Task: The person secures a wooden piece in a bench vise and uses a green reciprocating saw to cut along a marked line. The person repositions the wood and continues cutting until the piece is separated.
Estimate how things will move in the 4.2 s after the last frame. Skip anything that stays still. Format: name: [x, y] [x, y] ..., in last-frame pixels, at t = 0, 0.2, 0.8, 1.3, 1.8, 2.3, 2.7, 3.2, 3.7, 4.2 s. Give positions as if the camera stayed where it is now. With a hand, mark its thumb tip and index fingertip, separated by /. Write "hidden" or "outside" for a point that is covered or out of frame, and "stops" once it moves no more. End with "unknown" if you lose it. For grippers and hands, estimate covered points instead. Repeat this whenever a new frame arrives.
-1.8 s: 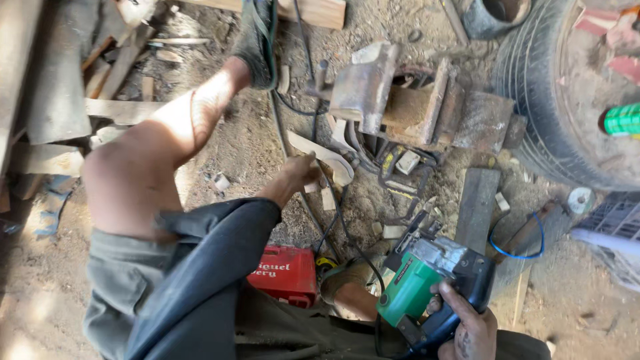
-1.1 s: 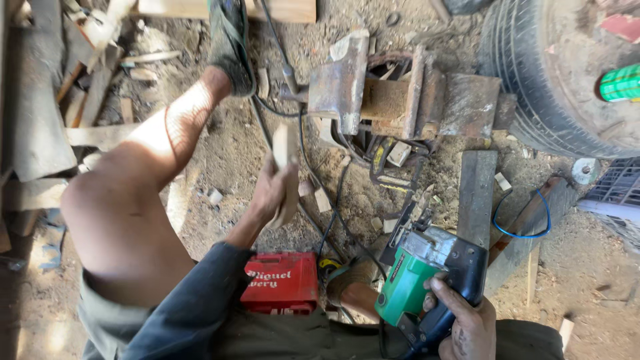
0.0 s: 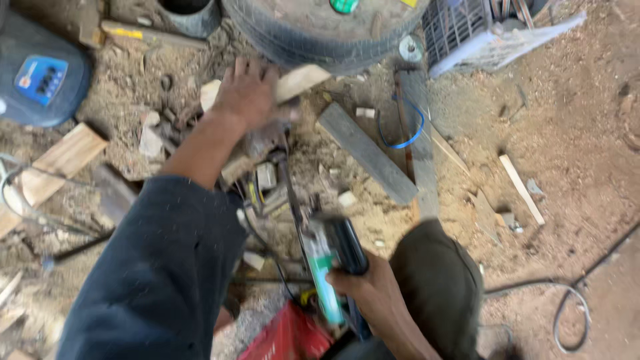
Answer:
green and black power saw: [332, 265] [335, 237] [348, 224] [392, 171] [374, 80] [368, 49] [368, 35] [390, 51] [413, 72] outside
curved light wooden piece: [280, 87] [279, 92] [293, 81] [292, 89] [294, 79] [298, 64] [301, 72] [299, 53] [249, 49] [91, 166]
left hand: [301, 115]/[283, 66] [275, 128]/[251, 77] [279, 84]/[278, 90] [275, 97]/[265, 89] [289, 89]/[265, 72] [288, 77]/[269, 59] [293, 79]/[280, 73] [293, 65]/[265, 46] [279, 66]/[241, 82] [134, 181]/[94, 205]
right hand: [335, 277]/[341, 273] [334, 245]/[340, 246] [347, 238]/[351, 235] [404, 199]/[402, 188] [382, 94]/[380, 87] [383, 63]/[381, 60] [387, 45]/[378, 42] [405, 62]/[397, 57] [438, 81]/[427, 76] outside

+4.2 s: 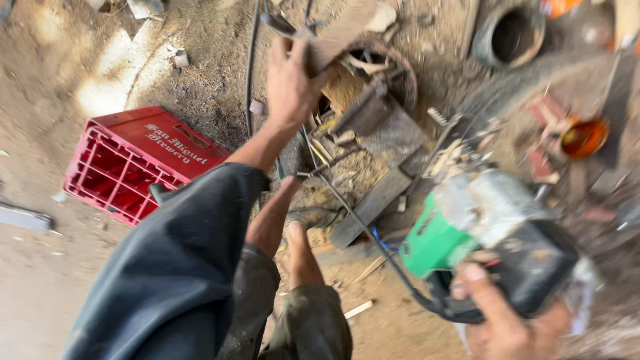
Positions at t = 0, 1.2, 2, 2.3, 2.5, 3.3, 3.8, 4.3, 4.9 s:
green and black power saw: [490, 240] [419, 68] [381, 36] [382, 34] [385, 38] [383, 27] [382, 24] [377, 19] [374, 15]
curved light wooden piece: [340, 32] [335, 30] [339, 27] [341, 27] [340, 25] [334, 18] stops
left hand: [331, 73]/[308, 42] [319, 66]/[312, 36] [325, 60]/[316, 29] [325, 56]/[317, 29] [325, 50]/[318, 29] [323, 41]/[316, 26] stops
right hand: [472, 278]/[481, 267] [439, 102]/[438, 90] [392, 62]/[393, 52] [389, 59]/[393, 50] [396, 63]/[398, 58] [401, 55]/[399, 50] [399, 51]/[398, 48] [392, 47]/[392, 45] [389, 42]/[387, 41]

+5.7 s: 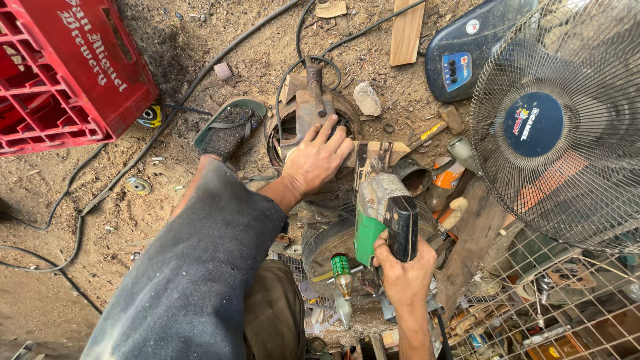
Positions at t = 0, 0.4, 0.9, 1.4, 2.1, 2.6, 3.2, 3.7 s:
green and black power saw: [385, 212] [386, 210] [386, 208] [386, 206] [387, 205] [387, 204] [389, 199] [417, 295]
right hand: [381, 244]/[380, 239] [381, 242]/[381, 236] [380, 240]/[381, 235] [381, 239]/[381, 233] [381, 236]/[381, 230] [381, 233]/[381, 229] [384, 227]/[386, 222] [405, 290]/[419, 273]

